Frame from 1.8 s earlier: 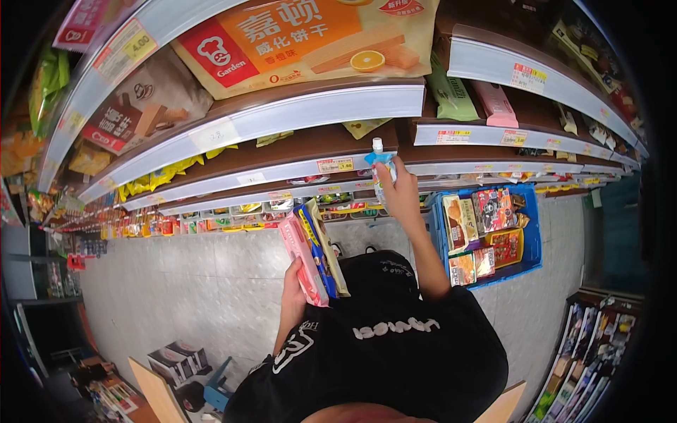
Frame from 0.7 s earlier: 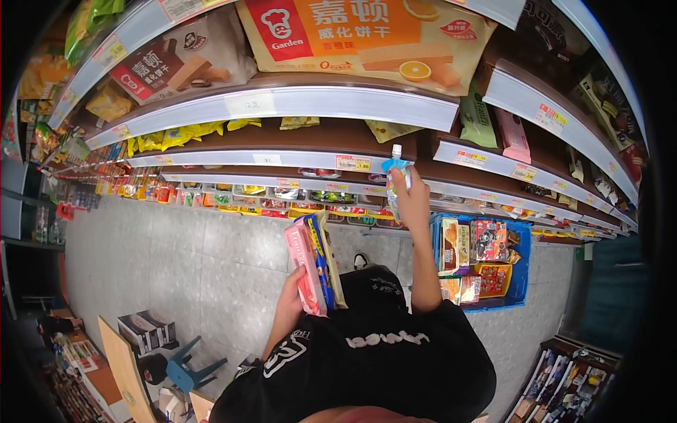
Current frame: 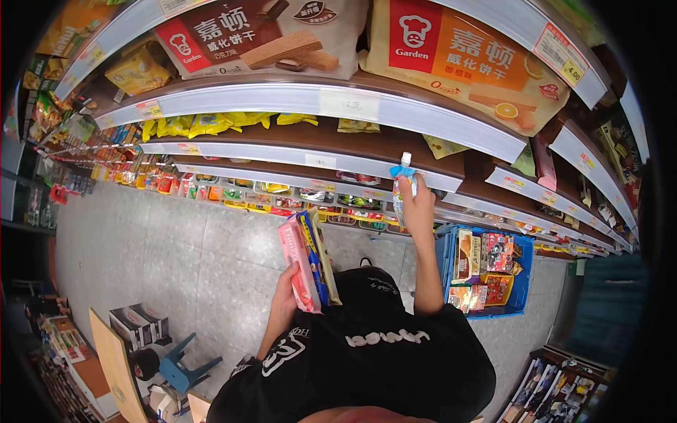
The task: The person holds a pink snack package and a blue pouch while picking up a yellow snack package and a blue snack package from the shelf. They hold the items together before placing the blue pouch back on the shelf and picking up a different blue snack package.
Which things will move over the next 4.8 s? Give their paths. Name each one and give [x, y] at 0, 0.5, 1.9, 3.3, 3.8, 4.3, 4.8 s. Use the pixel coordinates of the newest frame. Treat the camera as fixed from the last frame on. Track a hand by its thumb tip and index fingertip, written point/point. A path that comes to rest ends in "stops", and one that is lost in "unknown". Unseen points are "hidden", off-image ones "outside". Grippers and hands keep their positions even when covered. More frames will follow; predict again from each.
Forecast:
blue spouted drink pouch: [403, 184] [399, 184] [323, 173] [209, 155] [185, 157] [158, 155] [143, 154]
pink snack package: [298, 264] [288, 256] [241, 272] [153, 214] [146, 199] [137, 197] [130, 195]
blue and cream biscuit packs: [317, 257] [309, 250] [257, 264] [164, 206] [156, 193] [146, 194] [139, 195]
left hand: [298, 262]/[317, 251] [285, 252]/[306, 243] [235, 268]/[255, 258] [147, 210]/[168, 205] [141, 197]/[159, 193] unknown
right hand: [402, 178]/[409, 176] [398, 177]/[406, 175] [317, 164]/[333, 165] [202, 155]/[215, 156] [178, 153]/[191, 156] [153, 152]/[165, 156] [138, 153]/[147, 156]

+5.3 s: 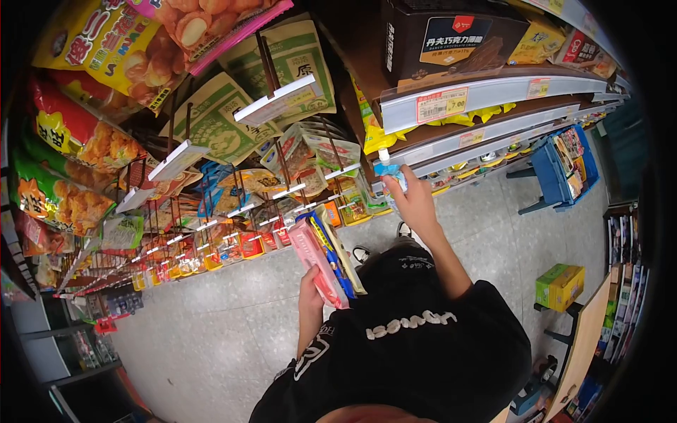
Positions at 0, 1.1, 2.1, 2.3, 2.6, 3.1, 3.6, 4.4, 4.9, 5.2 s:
blue spouted drink pouch: [390, 177] [416, 166] [487, 142] [488, 141] [487, 142] [487, 144] [487, 145] [487, 145] [496, 139] [528, 127]
pink snack package: hidden [354, 238] [362, 228] [362, 229] [357, 235] [338, 249] [307, 265] [337, 249] [467, 234] [516, 219]
blue and cream biscuit packs: hidden [374, 229] [383, 222] [382, 222] [376, 228] [357, 241] [326, 258] [355, 241] [476, 224] [523, 213]
right hand: [387, 178]/[395, 177] [416, 169]/[423, 166] [488, 138]/[487, 143] [490, 137]/[488, 142] [490, 135]/[487, 140] [490, 133]/[486, 139] [491, 131]/[487, 138] [491, 134]/[484, 138] [503, 135]/[495, 135] [532, 123]/[526, 128]

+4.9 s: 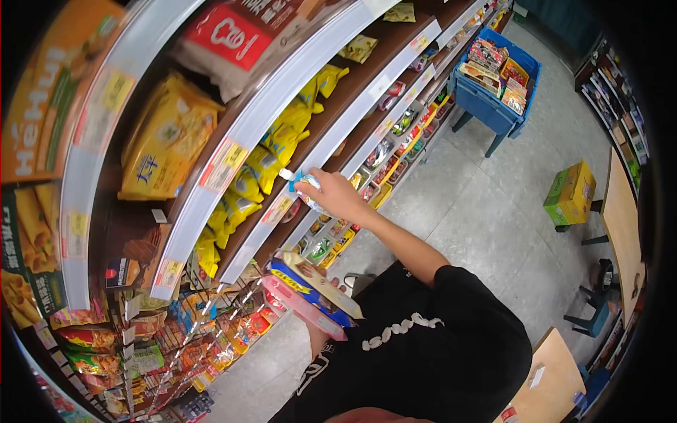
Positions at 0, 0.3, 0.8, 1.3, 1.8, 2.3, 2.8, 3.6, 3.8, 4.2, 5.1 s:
blue spouted drink pouch: [306, 188] [349, 131] [391, 81] [418, 52] [433, 37] [462, 36] [454, 36] [455, 33] [463, 22] [498, 40] [573, 79]
pink snack package: [303, 307] [357, 266] [399, 150] [399, 92] [416, 83] [449, 58] [476, 63] [466, 43] [465, 43] [496, 42] [565, 81]
blue and cream biscuit packs: [315, 290] [374, 248] [417, 145] [417, 90] [428, 80] [456, 56] [481, 63] [476, 46] [475, 45] [503, 45] [571, 87]
left hand: [297, 304]/[325, 270] [349, 258]/[379, 230] [404, 143]/[424, 146] [401, 80]/[420, 89] [409, 71]/[420, 79] [445, 45]/[448, 51] [465, 52]/[475, 55] [462, 31]/[471, 45] [463, 31]/[469, 45] [494, 33]/[500, 45] [566, 74]/[569, 91]
right hand: [301, 186]/[312, 177] [343, 129]/[355, 129] [388, 80]/[397, 88] [416, 49]/[422, 56] [433, 33]/[436, 41] [462, 32]/[466, 43] [454, 32]/[456, 42] [457, 33]/[458, 37] [464, 19]/[465, 30] [500, 34]/[492, 42] [572, 74]/[570, 75]

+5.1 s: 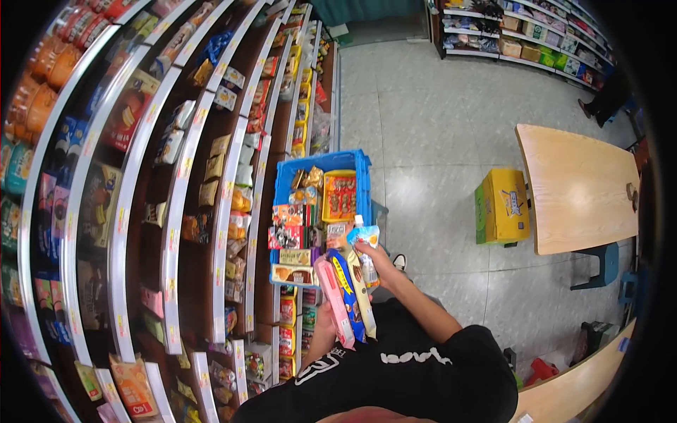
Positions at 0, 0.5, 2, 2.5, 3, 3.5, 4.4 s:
blue spouted drink pouch: [364, 246] [384, 181] [362, 83] [342, 69] [305, 61] [282, 72] hidden
pink snack package: [333, 301] [356, 215] [333, 88] [315, 71] [278, 73] [279, 99] [278, 62]
blue and cream biscuit packs: [351, 293] [373, 208] [340, 81] [321, 65] [282, 66] [279, 94] [276, 62]
left hand: [324, 300]/[358, 286] [350, 212]/[365, 210] [326, 85]/[332, 85] [308, 68]/[316, 68] [272, 71]/[279, 71] [273, 99]/[278, 100] [272, 61]/[274, 69]
right hand: [356, 243]/[354, 247] [373, 174]/[369, 178] [358, 74]/[362, 77] [335, 61]/[338, 64] [294, 55]/[299, 60] [270, 67]/[276, 72] [244, 66]/[240, 67]

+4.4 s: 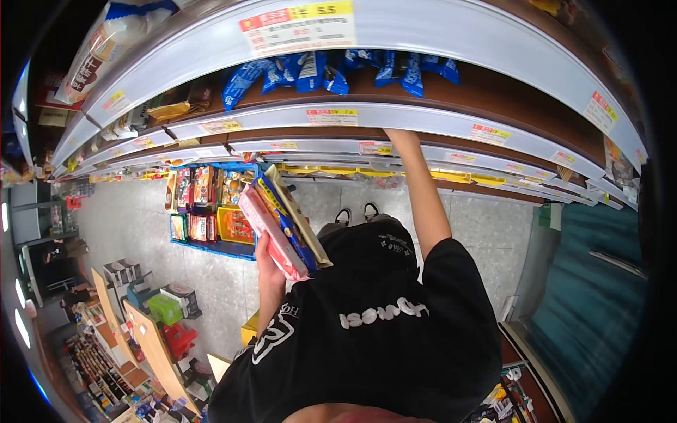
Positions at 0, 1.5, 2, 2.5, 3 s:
pink snack package: [272, 235] [344, 228] [402, 178] [426, 123] [417, 126]
blue and cream biscuit packs: [293, 220] [337, 220] [321, 229] [292, 249] [290, 248]
left hand: [261, 230]/[287, 211] [310, 219]/[327, 208] [306, 224]/[325, 219] [275, 248]/[293, 237] [267, 248]/[287, 232]
right hand: [374, 105]/[381, 91] [370, 225]/[369, 214] [414, 182]/[417, 166] [436, 103]/[443, 91] [432, 116]/[441, 116]

